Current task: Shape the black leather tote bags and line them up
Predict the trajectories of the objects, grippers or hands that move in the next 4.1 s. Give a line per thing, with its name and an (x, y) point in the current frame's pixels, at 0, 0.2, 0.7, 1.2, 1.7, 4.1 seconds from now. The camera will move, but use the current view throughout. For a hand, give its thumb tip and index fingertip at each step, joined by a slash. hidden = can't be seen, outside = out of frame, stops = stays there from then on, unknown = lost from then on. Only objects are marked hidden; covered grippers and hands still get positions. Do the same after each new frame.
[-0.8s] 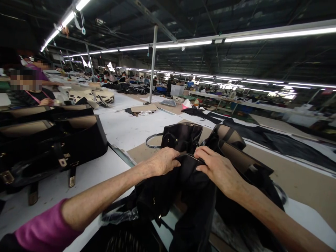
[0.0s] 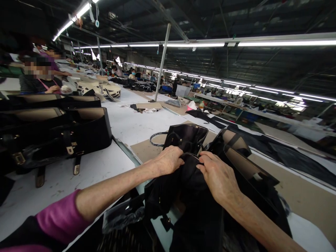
black leather tote bag: (186, 203) (187, 203) (185, 201) (187, 199) (190, 198) (197, 201)
left hand: (182, 163)/(180, 164) (182, 164)/(179, 165) (183, 164)/(181, 164) (183, 163)/(181, 158) (187, 158)/(185, 157) (199, 161)/(194, 161)

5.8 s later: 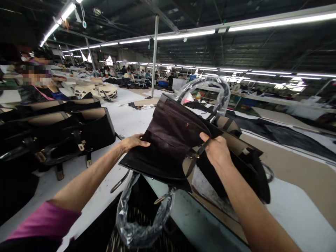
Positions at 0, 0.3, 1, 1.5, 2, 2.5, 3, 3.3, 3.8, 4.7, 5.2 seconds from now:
black leather tote bag: (171, 147) (167, 149) (182, 167) (185, 167) (192, 170) (189, 171) (188, 170) (187, 167) (186, 164) (188, 166) (185, 166)
left hand: (152, 146)/(153, 141) (146, 135)/(150, 131) (165, 143)/(173, 134) (164, 139)/(177, 132) (180, 159)/(186, 145) (183, 146)/(184, 148) (181, 145)/(196, 130) (182, 145)/(190, 138) (187, 140)/(190, 141) (189, 140)/(186, 144) (188, 139)/(187, 143)
right hand: (201, 134)/(203, 134) (196, 153)/(192, 155) (200, 169)/(207, 157) (212, 159)/(216, 163) (212, 162)/(216, 167) (213, 161)/(216, 164) (217, 158)/(216, 161) (218, 156)/(217, 159) (217, 154)/(214, 155) (216, 152)/(214, 153) (198, 142)/(199, 147)

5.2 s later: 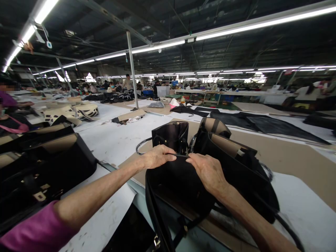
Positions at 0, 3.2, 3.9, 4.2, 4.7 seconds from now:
black leather tote bag: (178, 196) (194, 203) (198, 205) (191, 205) (184, 203)
left hand: (176, 158)/(176, 162) (148, 195)/(151, 188) (156, 191)/(155, 188) (153, 191)/(155, 184) (148, 176)/(152, 180)

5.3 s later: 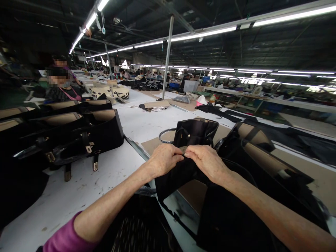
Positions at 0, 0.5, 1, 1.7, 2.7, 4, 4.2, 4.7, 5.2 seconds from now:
black leather tote bag: (205, 193) (213, 193) (217, 194) (215, 192) (217, 192) (224, 200) (220, 199) (213, 196) (213, 197)
left hand: (181, 157)/(180, 163) (186, 155)/(182, 160) (189, 157)/(186, 165) (189, 156)/(187, 163) (212, 158)/(212, 156) (224, 159)/(218, 163) (221, 158)/(217, 161) (183, 159)/(179, 164) (175, 161)/(172, 171)
right hand: (187, 153)/(189, 161) (222, 156)/(217, 147) (218, 155)/(216, 160) (214, 150)/(219, 161) (214, 152)/(219, 161) (232, 161)/(237, 171) (225, 160)/(230, 166) (211, 155)/(217, 163) (209, 155)/(210, 156)

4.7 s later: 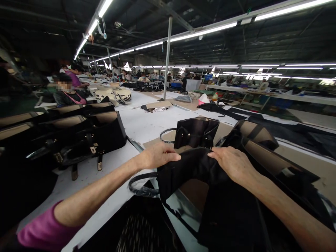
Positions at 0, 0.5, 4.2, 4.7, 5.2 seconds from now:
black leather tote bag: (196, 133) (196, 133) (196, 133) (195, 139) (194, 173)
left hand: (179, 157)/(177, 162) (172, 159)/(170, 169) (175, 133)/(174, 124) (176, 141)/(176, 139) (164, 185)/(167, 178)
right hand: (209, 153)/(215, 161) (207, 154)/(209, 154) (211, 188)/(211, 177) (221, 161)/(220, 167) unknown

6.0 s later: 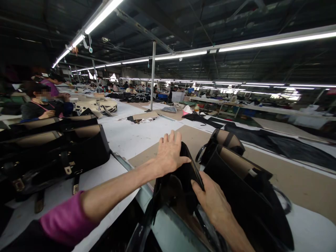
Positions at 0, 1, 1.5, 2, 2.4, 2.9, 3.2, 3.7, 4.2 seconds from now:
black leather tote bag: (178, 188) (189, 191) (186, 190) (189, 185) (188, 186) (188, 188) (189, 186) (186, 190) (185, 192)
left hand: (188, 161)/(181, 136) (170, 154)/(187, 152) (181, 158)/(183, 159) unknown
right hand: (196, 181)/(193, 179) (218, 190)/(209, 183) (218, 190)/(209, 182) (220, 186)/(212, 184) (218, 180)/(213, 179) (218, 178)/(213, 179) (218, 176)/(214, 183) (213, 174)/(211, 182) (206, 170)/(206, 175)

